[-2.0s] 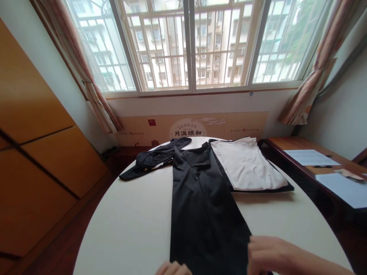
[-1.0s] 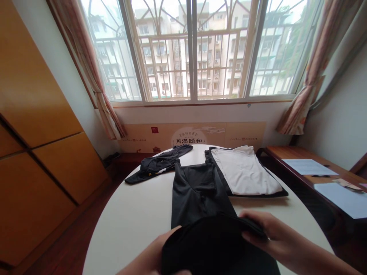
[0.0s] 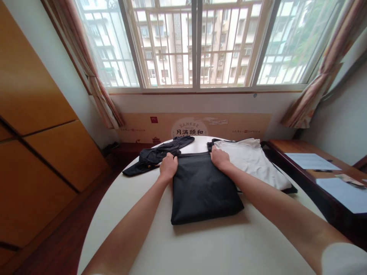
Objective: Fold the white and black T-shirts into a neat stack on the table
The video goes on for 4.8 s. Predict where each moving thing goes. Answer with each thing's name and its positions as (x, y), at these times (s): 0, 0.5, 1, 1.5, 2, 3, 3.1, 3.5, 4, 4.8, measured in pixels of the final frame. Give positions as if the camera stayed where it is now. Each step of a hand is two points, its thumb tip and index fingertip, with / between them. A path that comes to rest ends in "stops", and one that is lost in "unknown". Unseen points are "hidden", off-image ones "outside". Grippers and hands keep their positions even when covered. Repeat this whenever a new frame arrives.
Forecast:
plain black T-shirt: (202, 186) (201, 186) (199, 218) (192, 209) (199, 206) (250, 163) (249, 162) (246, 165) (253, 164) (253, 164)
black T-shirt with yellow and white print: (155, 156) (155, 156) (155, 156) (155, 156) (155, 156) (155, 156) (155, 156) (155, 156) (157, 155) (170, 174)
left hand: (176, 158)/(173, 158) (180, 165)/(177, 166) (176, 179)/(177, 179) (167, 173)/(167, 175) (179, 166)/(180, 166) unknown
right hand: (212, 153)/(213, 151) (191, 236)/(187, 198) (209, 192)/(210, 176) (200, 170)/(206, 170) (212, 169)/(210, 166) (253, 142)/(251, 143) (253, 144)/(251, 145) (244, 146)/(249, 138) (196, 222)/(191, 195) (204, 205)/(197, 197)

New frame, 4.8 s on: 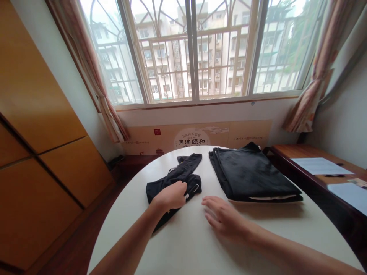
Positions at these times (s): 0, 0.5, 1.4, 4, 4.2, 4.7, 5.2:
black T-shirt with yellow and white print: (174, 186) (174, 193) (210, 203) (234, 201) (237, 218) (238, 201) (242, 201)
left hand: (182, 197)/(185, 198) (167, 191)/(166, 191) (211, 243)/(223, 200) (185, 165)/(181, 163) (216, 197)/(218, 189) (192, 180)/(193, 181) (194, 179)/(200, 167)
right hand: (207, 217)/(200, 209) (209, 211)/(204, 209) (222, 182)/(223, 193) (251, 169)/(252, 157) (217, 200)/(213, 186) (265, 153)/(261, 149) (275, 157)/(274, 156)

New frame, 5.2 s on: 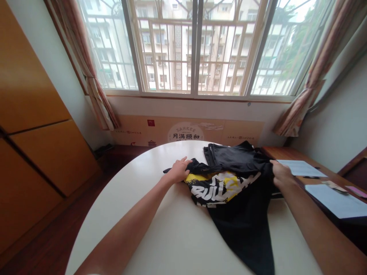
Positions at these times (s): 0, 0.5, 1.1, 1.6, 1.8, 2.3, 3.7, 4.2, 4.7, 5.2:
black T-shirt with yellow and white print: (232, 196) (229, 198) (206, 199) (211, 194) (214, 190) (214, 189) (202, 193) stops
left hand: (187, 172)/(193, 161) (187, 164)/(187, 166) (147, 140)/(146, 143) (156, 148)/(156, 149) (161, 146)/(162, 147) (176, 166)/(175, 159) (151, 163)/(146, 161) (160, 178)/(158, 176) (166, 180)/(160, 180) (166, 180)/(162, 180)
right hand: (267, 156)/(266, 155) (234, 174)/(230, 167) (223, 187)/(224, 189) (223, 157)/(222, 158) (222, 141)/(220, 141) (217, 138)/(217, 136) (256, 198)/(250, 187) (251, 205)/(247, 206) (255, 208)/(249, 210) (257, 220)/(248, 217)

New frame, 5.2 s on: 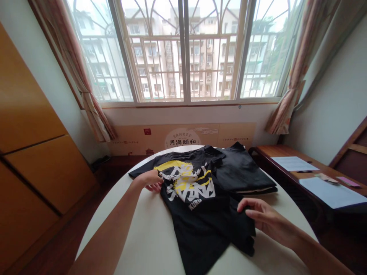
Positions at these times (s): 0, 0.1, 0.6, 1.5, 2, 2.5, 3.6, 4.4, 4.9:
black T-shirt with yellow and white print: (198, 197) (198, 197) (194, 196) (191, 195) (188, 197) (185, 199) (183, 202) (182, 207) (180, 206)
right hand: (246, 213)/(240, 212) (247, 219)/(240, 216) (252, 238)/(242, 231) (256, 250)/(248, 251) (254, 245)/(251, 253) (225, 236)/(221, 238) (189, 258)/(181, 216) unknown

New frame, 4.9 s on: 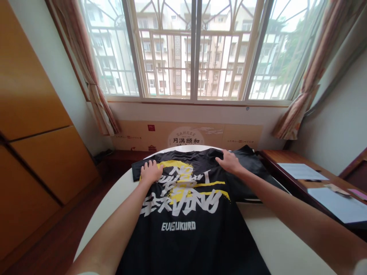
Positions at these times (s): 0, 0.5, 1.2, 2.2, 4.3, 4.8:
left hand: (162, 165)/(155, 161) (163, 166)/(154, 161) (181, 161)/(177, 155) (181, 157)/(179, 153) (208, 165)/(208, 159) (229, 161)/(224, 152)
right hand: (217, 158)/(220, 152) (228, 149)/(227, 152) (186, 162)/(191, 156) (186, 157)/(191, 152) unknown

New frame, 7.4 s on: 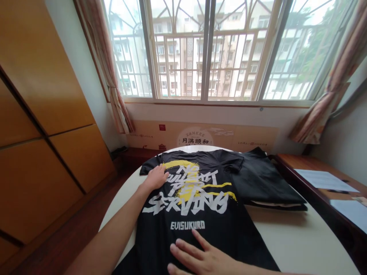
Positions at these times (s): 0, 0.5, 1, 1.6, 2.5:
left hand: (165, 171)/(164, 166) (170, 167)/(166, 163) (180, 160)/(178, 155) (178, 155)/(172, 152) (182, 159)/(176, 153)

